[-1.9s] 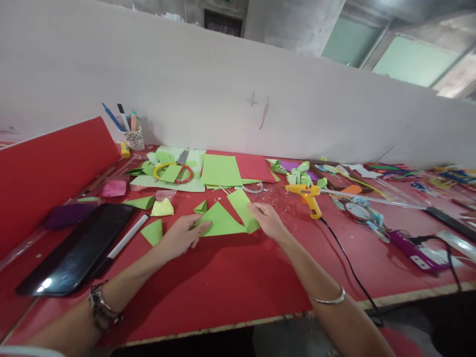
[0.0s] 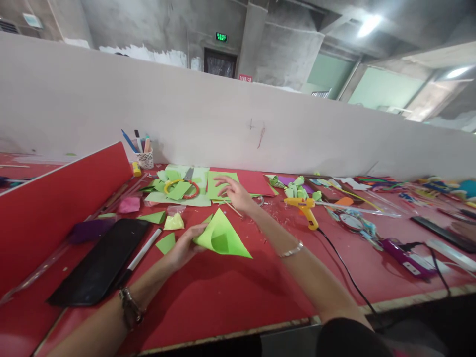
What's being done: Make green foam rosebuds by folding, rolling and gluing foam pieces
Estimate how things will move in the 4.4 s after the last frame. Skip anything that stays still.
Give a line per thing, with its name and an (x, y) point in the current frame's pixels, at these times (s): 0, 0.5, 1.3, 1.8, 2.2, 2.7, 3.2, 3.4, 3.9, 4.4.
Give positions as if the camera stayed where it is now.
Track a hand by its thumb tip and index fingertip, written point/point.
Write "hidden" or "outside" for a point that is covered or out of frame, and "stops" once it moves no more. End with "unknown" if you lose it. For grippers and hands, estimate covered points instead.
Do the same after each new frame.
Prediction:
creased green paper square: (222, 237) (234, 276) (238, 277) (235, 274) stops
left hand: (206, 229)/(216, 230) (219, 252)/(227, 256) (220, 285)/(226, 287) (218, 290)/(222, 291) (217, 278)/(213, 287) (215, 273)/(210, 285) (215, 272)/(208, 282) (215, 271)/(208, 281) (209, 280)/(234, 278) (214, 289)/(237, 273)
right hand: (226, 193)/(213, 182) (252, 277)/(242, 274) (257, 289)/(248, 288) (257, 285)/(250, 290) (249, 273)/(257, 284) (250, 266)/(255, 279) (252, 266)/(255, 278) (252, 264)/(255, 276) (251, 264)/(253, 270) (252, 265)/(251, 257)

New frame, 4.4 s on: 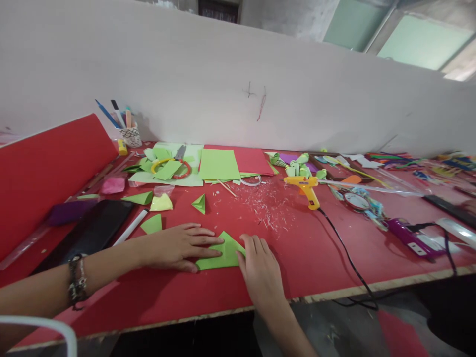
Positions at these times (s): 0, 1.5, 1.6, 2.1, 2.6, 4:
creased green paper square: (225, 254) (229, 255) (229, 255) (226, 257) (226, 244) (220, 234)
left hand: (200, 272)/(225, 256) (199, 274)/(224, 256) (199, 273)/(224, 256) (198, 274)/(226, 245) unknown
right hand: (242, 247)/(242, 239) (270, 276)/(256, 265) (270, 276)/(257, 264) (238, 280)/(228, 251) (234, 243)/(239, 246) (228, 220)/(227, 225)

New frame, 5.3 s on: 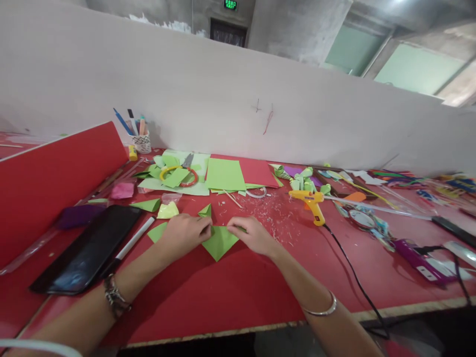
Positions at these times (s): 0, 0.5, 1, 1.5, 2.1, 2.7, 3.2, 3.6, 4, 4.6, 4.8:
creased green paper square: (219, 242) (221, 240) (228, 247) (220, 229) (213, 224) (214, 227) (216, 223) (221, 225) (216, 235) (210, 247) (211, 246)
left hand: (204, 225)/(202, 229) (200, 211)/(206, 218) (219, 233)/(218, 242) (205, 219)/(203, 226) (210, 225)/(218, 216) (213, 223)/(219, 224) (217, 227)/(225, 218) (207, 224)/(213, 233) (213, 223)/(214, 230) (213, 234)/(208, 244) (213, 234)/(210, 244)
right hand: (228, 228)/(228, 236) (236, 225)/(234, 232) (232, 233)/(232, 238) (252, 212)/(249, 213) (228, 220)/(228, 229) (216, 252)/(214, 215) (219, 247)/(215, 220) (232, 219)/(240, 235) (229, 227)/(224, 219) (235, 236)/(225, 233) (237, 239)/(229, 239)

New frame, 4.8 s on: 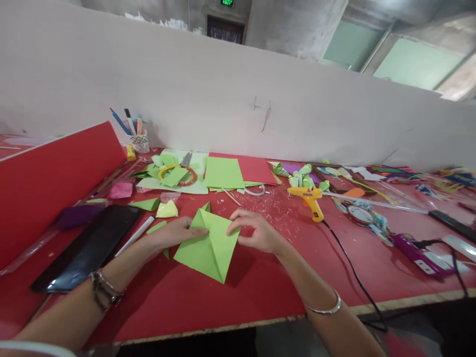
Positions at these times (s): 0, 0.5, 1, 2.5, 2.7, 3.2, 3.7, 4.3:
creased green paper square: (209, 244) (217, 214) (219, 208) (219, 211) (219, 211) (219, 215) (222, 221) (221, 216)
left hand: (211, 232)/(208, 242) (203, 213)/(206, 199) (205, 218)/(205, 217) (216, 221)/(215, 226) (216, 221)/(214, 227) (215, 224)/(218, 223) (215, 228)/(214, 228) (215, 227)/(212, 234)
right hand: (235, 237)/(227, 236) (241, 216)/(236, 218) (237, 213)/(241, 217) (224, 221)/(225, 227) (224, 224)/(224, 227) (223, 227)/(223, 227) (220, 232)/(223, 234) (220, 229)/(219, 231)

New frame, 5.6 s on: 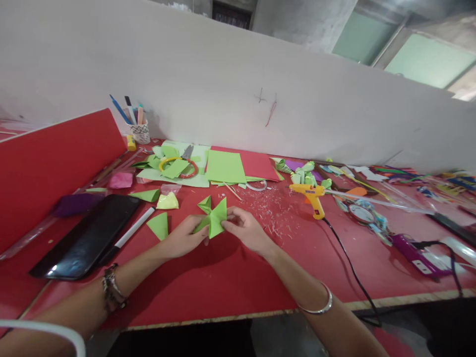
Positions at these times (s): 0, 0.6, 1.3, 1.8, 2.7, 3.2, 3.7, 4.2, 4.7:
creased green paper square: (216, 219) (219, 216) (220, 217) (223, 219) (222, 220) (221, 223) (217, 226) stops
left hand: (213, 226)/(211, 238) (212, 218)/(213, 229) (216, 220)/(212, 234) (220, 219)/(217, 235) (219, 221)/(208, 238) (218, 222)/(205, 232) (217, 220)/(203, 232) (219, 223)/(205, 236) (221, 226)/(222, 235)
right hand: (221, 223)/(220, 219) (226, 216)/(226, 215) (226, 216)/(227, 217) (228, 215)/(230, 217) (225, 216)/(224, 227) (226, 215)/(228, 234) (223, 219)/(230, 237) stops

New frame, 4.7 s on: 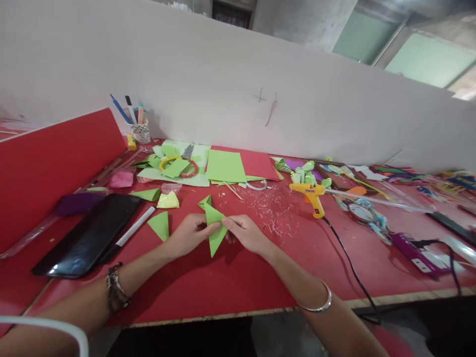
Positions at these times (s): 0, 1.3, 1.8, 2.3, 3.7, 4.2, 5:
left hand: (221, 224)/(222, 234) (217, 216)/(207, 236) (213, 214)/(210, 202) (219, 220)/(210, 236) (219, 225)/(207, 235) (219, 224)/(212, 229) (218, 224)/(205, 233)
right hand: (222, 217)/(227, 237) (220, 220)/(224, 236) (222, 222)/(228, 232) (223, 218)/(223, 231) (217, 234)/(223, 244) (220, 224)/(220, 240) (218, 234)/(224, 244)

